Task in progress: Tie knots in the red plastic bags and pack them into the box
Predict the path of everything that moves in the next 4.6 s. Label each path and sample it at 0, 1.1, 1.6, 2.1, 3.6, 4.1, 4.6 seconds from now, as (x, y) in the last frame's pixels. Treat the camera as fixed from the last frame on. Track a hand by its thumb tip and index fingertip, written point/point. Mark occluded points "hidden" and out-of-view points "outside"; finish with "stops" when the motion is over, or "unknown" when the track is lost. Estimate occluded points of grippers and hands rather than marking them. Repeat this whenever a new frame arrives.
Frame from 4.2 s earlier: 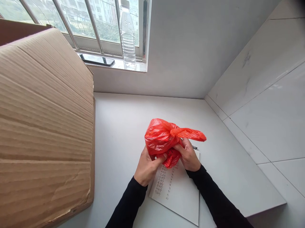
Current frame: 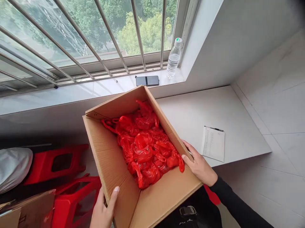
large cardboard box of knotted red bags: (141, 158) hidden (158, 133) (158, 133) hidden hidden hidden
right hand: (184, 153)/(182, 139) (204, 196)/(198, 184) outside outside unknown

